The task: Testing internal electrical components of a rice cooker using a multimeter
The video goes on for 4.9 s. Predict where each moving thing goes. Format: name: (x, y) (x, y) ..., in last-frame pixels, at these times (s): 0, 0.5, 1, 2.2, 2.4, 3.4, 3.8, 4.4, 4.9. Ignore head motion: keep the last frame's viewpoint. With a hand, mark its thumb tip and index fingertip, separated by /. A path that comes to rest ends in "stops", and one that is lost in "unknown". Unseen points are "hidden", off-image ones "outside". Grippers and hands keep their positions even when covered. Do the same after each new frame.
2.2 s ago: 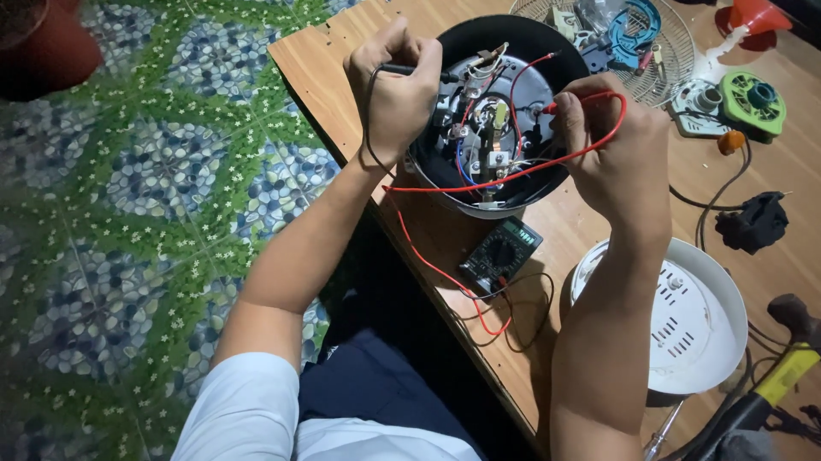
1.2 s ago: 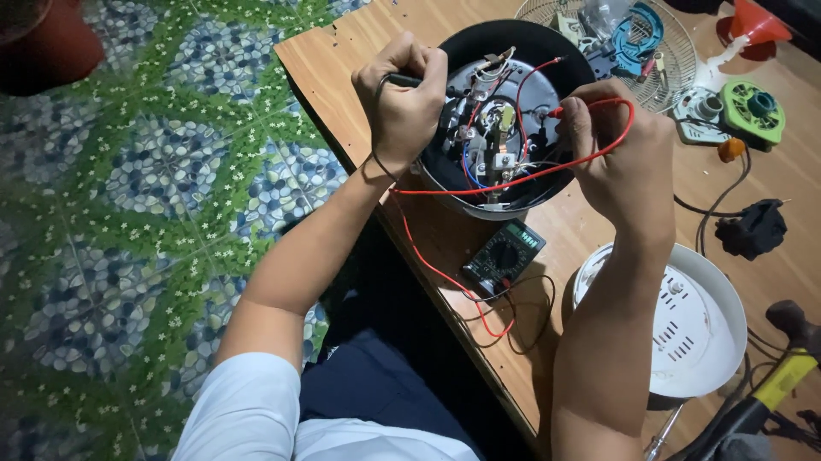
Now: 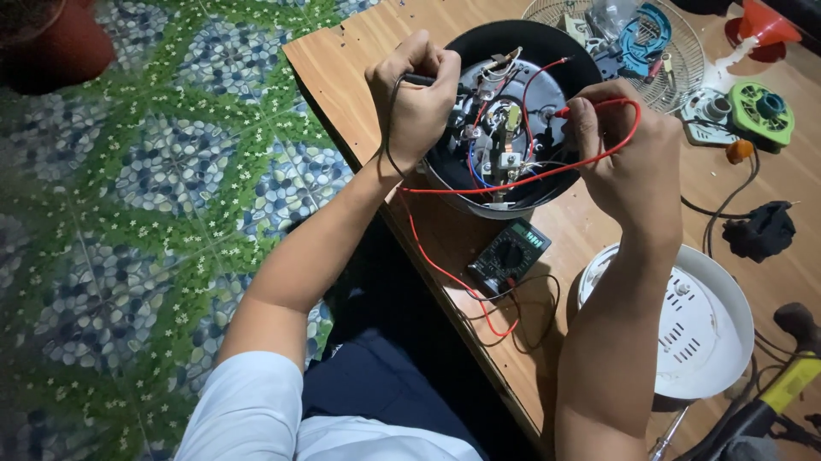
red multimeter probe: (581, 109) (580, 107) (574, 122) (570, 128) stops
right hand: (576, 102)/(577, 103) (574, 102)/(577, 103) (570, 121)/(569, 120) (567, 126)/(565, 127) stops

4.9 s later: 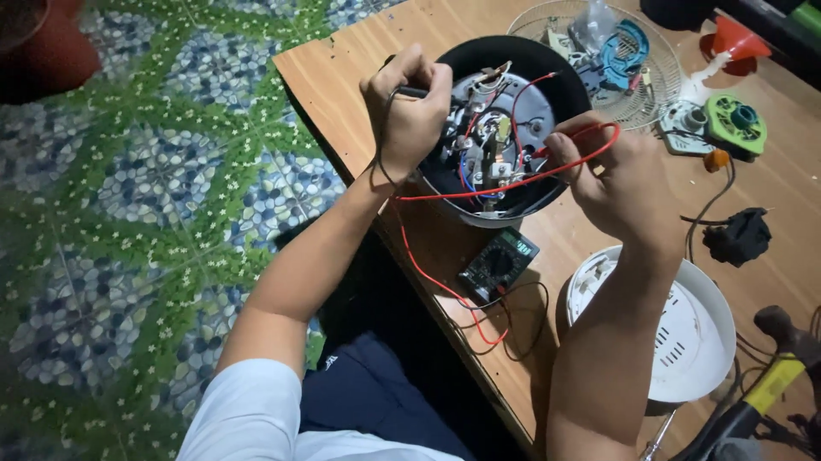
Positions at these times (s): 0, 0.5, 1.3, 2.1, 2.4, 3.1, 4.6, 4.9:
black multimeter probe: (422, 93) (418, 95) (425, 96) (438, 122) (429, 125) (427, 141) (446, 148) (454, 140)
left hand: (432, 65)/(422, 93) (434, 67)/(425, 94) (437, 65)/(427, 94) (455, 98)/(443, 124) (450, 106)/(435, 133) (439, 109)/(425, 144) (468, 119)/(456, 137) (476, 115)/(466, 132)

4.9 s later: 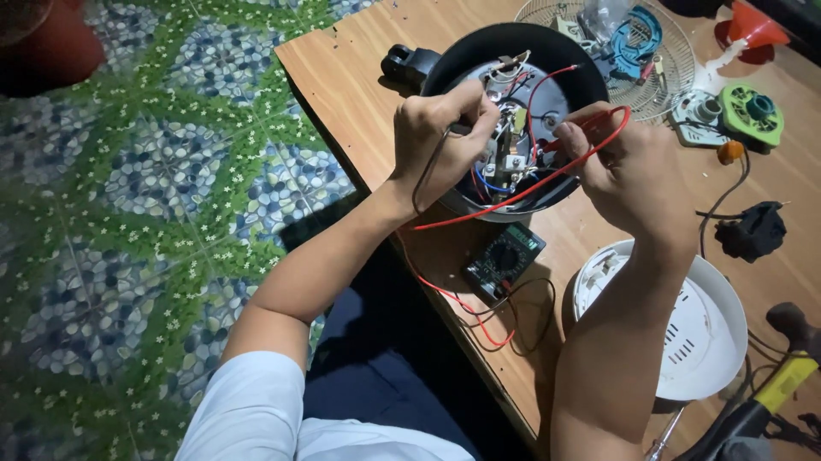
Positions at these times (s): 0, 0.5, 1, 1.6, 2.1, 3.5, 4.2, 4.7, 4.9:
black multimeter probe: (463, 129) (461, 120) (450, 135) (447, 132) (447, 138) (453, 150) (464, 165) stops
red multimeter probe: (571, 136) (570, 134) (571, 136) (565, 135) (563, 138) (586, 112) stops
left hand: (486, 104)/(475, 121) (486, 99)/(477, 118) (471, 104)/(455, 126) (468, 104)/(454, 129) (467, 106)/(453, 133) (478, 123)/(461, 149) (484, 142)/(471, 159) stops
right hand: (565, 130)/(565, 132) (568, 128)/(566, 132) (567, 128)/(566, 131) (562, 133)/(562, 132) (560, 131)/(561, 134) (586, 103)/(587, 103) (579, 103)/(582, 104) stops

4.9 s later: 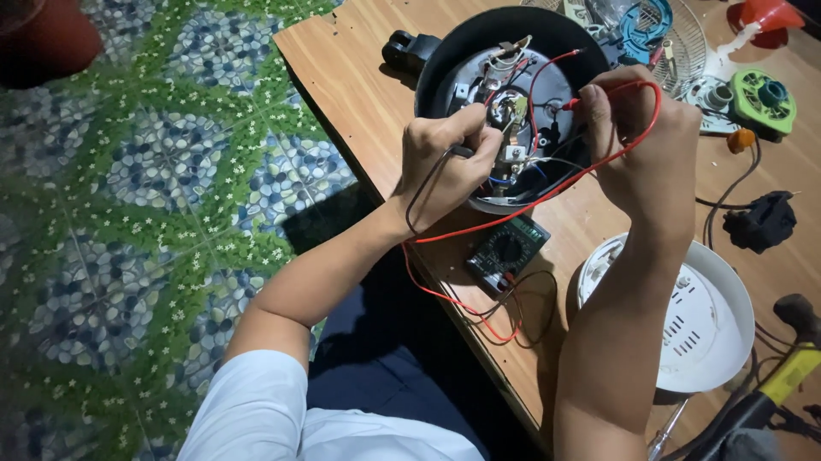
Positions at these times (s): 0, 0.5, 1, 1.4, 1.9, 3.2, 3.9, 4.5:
black multimeter probe: (464, 151) (466, 152) (461, 105) (465, 76) (457, 76) (459, 74) (467, 142) (458, 145)
red multimeter probe: (591, 97) (591, 99) (599, 106) (585, 122) (586, 123) (575, 122) (562, 129) (550, 132)
left hand: (483, 128)/(474, 144) (485, 127)/(473, 146) (495, 58)/(478, 91) (490, 40)/(479, 69) (485, 42)/(473, 67) (484, 42)/(474, 66) (491, 126)/(481, 139) (482, 128)/(471, 141)
right hand: (586, 91)/(591, 91) (585, 89)/(590, 92) (589, 103)/(593, 103) (579, 120)/(582, 118) (578, 120)/(580, 118) (567, 122)/(570, 119) (552, 132)/(551, 128) (542, 136)/(539, 131)

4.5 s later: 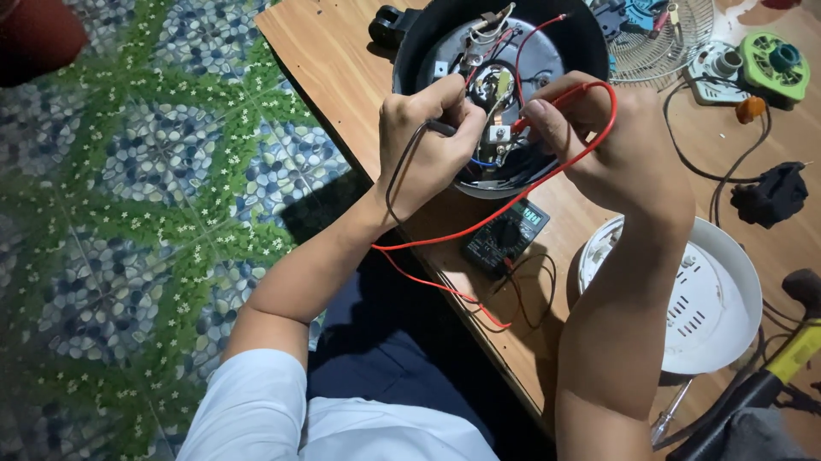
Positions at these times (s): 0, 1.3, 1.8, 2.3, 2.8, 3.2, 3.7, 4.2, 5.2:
black multimeter probe: (445, 128) (441, 132) (439, 130) (438, 131) (439, 132) (438, 134) (440, 129) (428, 130) (469, 137)
red multimeter probe: (543, 110) (558, 124) (553, 124) (549, 129) (580, 93) (538, 115) (535, 101) (533, 97) (590, 75)
left hand: (469, 109)/(458, 124) (466, 108)/(457, 127) (464, 109)/(454, 127) (464, 109)/(455, 125) (462, 110)/(451, 128) (465, 111)/(453, 127) (465, 109)/(455, 126) (469, 94)/(452, 131) (500, 113)/(490, 130)
right hand: (534, 115)/(531, 109) (547, 128)/(549, 113) (541, 130)/(542, 113) (539, 133)/(540, 115) (567, 86)/(570, 84) (530, 111)/(532, 110) (523, 87)/(533, 105) (524, 90)/(532, 94) (588, 50)/(584, 59)

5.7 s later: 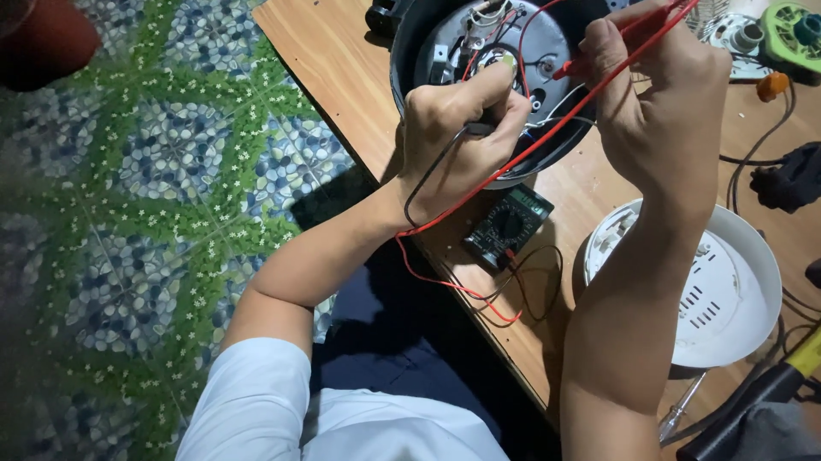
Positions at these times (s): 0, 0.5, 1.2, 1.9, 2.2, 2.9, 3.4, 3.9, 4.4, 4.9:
black multimeter probe: (482, 128) (495, 125) (500, 116) (499, 113) (495, 111) (499, 115) (487, 114) (494, 115) (487, 106) (491, 91)
red multimeter probe: (600, 50) (600, 52) (595, 47) (588, 43) (586, 42) (597, 47) (571, 55) (581, 48) (594, 49) (591, 26)
left hand: (515, 93)/(501, 108) (528, 90)/(507, 110) (531, 84)/(508, 101) (530, 82)/(510, 102) (528, 82)/(509, 101) (528, 84)/(509, 97) (523, 79)/(511, 90) (526, 88)/(506, 103) (515, 87)/(499, 99) (521, 66)/(494, 90)
right hand: (597, 20)/(595, 31) (597, 22)/(596, 29) (587, 30)/(591, 32) (577, 30)/(582, 32) (576, 29)/(581, 29) (581, 30)/(592, 39) (585, 35)/(597, 47) (581, 32)/(589, 37) (582, 51)/(582, 51) (588, 18)/(582, 25)

